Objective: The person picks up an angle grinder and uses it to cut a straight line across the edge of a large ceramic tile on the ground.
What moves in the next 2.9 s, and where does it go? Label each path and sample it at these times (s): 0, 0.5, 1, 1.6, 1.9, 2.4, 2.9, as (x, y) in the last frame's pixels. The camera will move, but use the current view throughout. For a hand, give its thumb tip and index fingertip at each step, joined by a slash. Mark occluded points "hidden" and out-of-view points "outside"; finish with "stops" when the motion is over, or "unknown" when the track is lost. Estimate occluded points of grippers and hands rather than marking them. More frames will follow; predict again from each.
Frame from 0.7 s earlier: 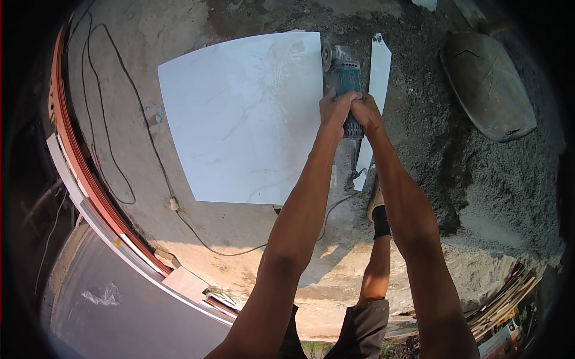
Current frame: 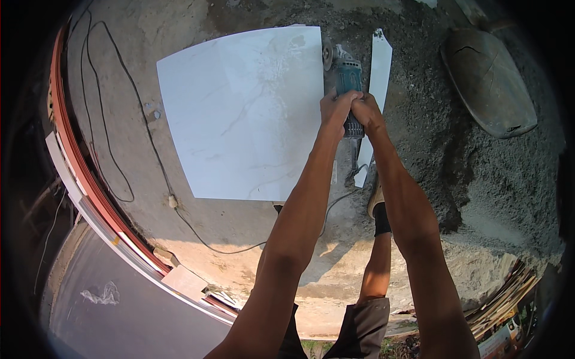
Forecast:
teal corded angle grinder: (349, 87) (347, 90) (346, 93) (365, 125) (370, 157) (370, 173) (383, 177)
left hand: (357, 95)/(354, 90) (354, 97)/(353, 94) (356, 101)/(352, 98) (375, 143)/(370, 137) (379, 175)/(373, 165) (289, 186)/(293, 195) (312, 186)/(306, 191)
right hand: (348, 100)/(347, 101) (348, 103)/(346, 103) (346, 106)/(345, 106) (364, 144)/(361, 141) (366, 174)/(364, 172) (363, 192)/(364, 190) (376, 195)/(375, 192)

